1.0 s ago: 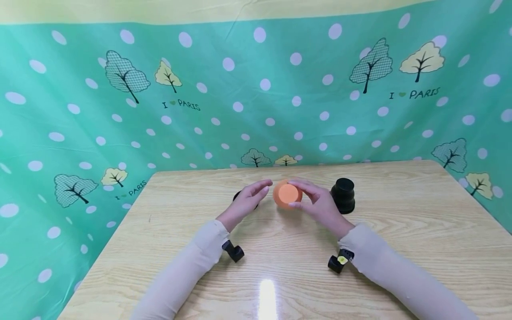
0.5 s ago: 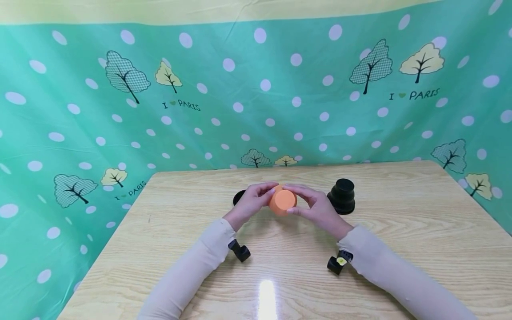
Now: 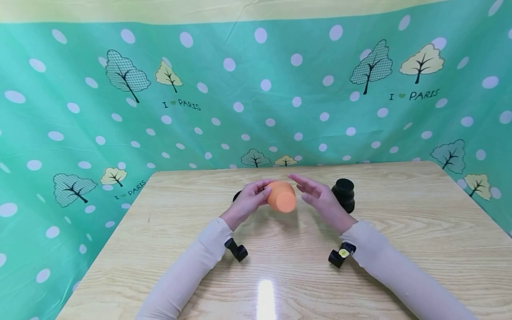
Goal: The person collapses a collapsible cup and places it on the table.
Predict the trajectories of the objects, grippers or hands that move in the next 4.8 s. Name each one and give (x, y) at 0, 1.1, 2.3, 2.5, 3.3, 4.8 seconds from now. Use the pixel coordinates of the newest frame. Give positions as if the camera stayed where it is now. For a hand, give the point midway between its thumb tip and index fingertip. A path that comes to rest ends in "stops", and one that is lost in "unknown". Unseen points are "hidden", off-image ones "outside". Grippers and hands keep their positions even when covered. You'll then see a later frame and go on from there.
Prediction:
orange collapsible cup: (282, 196) (285, 202) (285, 201) (286, 203) (283, 205) (288, 209)
left hand: (272, 186) (278, 190) (278, 193) (279, 193) (275, 195) (282, 199)
right hand: (291, 185) (288, 192) (286, 192) (287, 192) (289, 191) (284, 197)

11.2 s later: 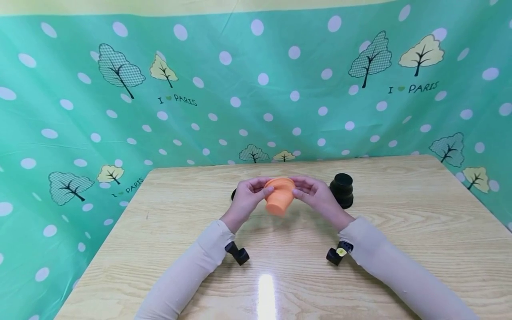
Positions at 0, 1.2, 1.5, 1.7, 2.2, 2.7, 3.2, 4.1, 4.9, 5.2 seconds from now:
left hand: (272, 185) (273, 186) (273, 185) (274, 185) (279, 195) (278, 190) (276, 185) (276, 182) (275, 185) (277, 187)
right hand: (288, 185) (287, 185) (288, 184) (285, 188) (281, 195) (282, 190) (284, 186) (287, 181) (280, 191) (277, 196)

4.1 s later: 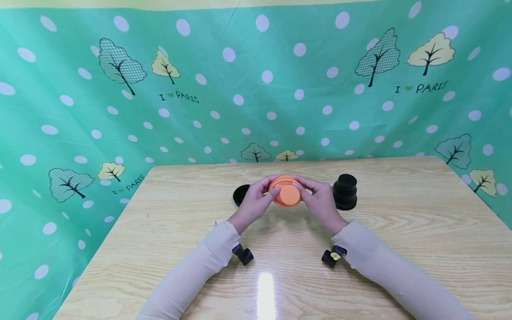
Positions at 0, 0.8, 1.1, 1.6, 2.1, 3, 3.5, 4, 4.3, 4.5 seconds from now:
right hand: (291, 181) (284, 192) (280, 197) (286, 188) (287, 186) (282, 195) (291, 183) stops

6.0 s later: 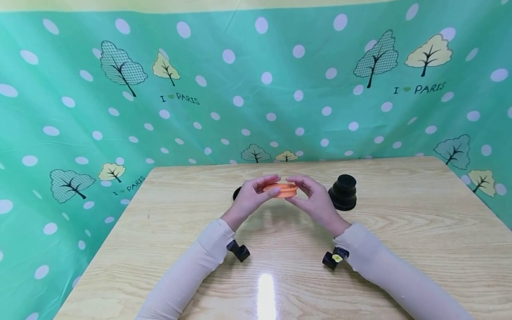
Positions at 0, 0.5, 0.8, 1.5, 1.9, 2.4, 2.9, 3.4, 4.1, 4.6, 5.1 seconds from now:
orange collapsible cup: (281, 190) (297, 194) (305, 192) (295, 189) (293, 193) (293, 198) (290, 199) (281, 201) stops
black collapsible cup: (343, 192) (343, 192) (343, 192) (343, 192) (342, 193) (342, 193) (341, 193) (339, 190) (295, 198) (288, 206) (288, 207)
left hand: (278, 184) (281, 185) (282, 185) (285, 186) (286, 190) (286, 193) (285, 193) (285, 191) (279, 187) (278, 192) (278, 195)
right hand: (285, 190) (286, 189) (288, 187) (297, 183) (337, 174) (346, 181) (344, 182) (342, 180) (300, 197) (288, 205) (288, 203)

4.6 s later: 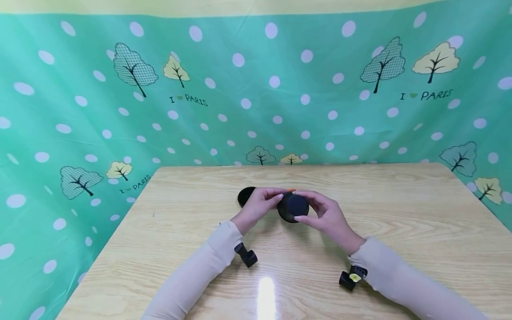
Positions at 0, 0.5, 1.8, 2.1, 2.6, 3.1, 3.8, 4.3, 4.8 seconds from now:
black collapsible cup: (294, 207) (293, 209) (297, 204) (297, 204) (297, 204) (297, 200) (301, 193) (293, 201) (293, 211)
right hand: (293, 207) (294, 205) (301, 191) (300, 190) (298, 191) (300, 188) (308, 183) (299, 191) (291, 202)

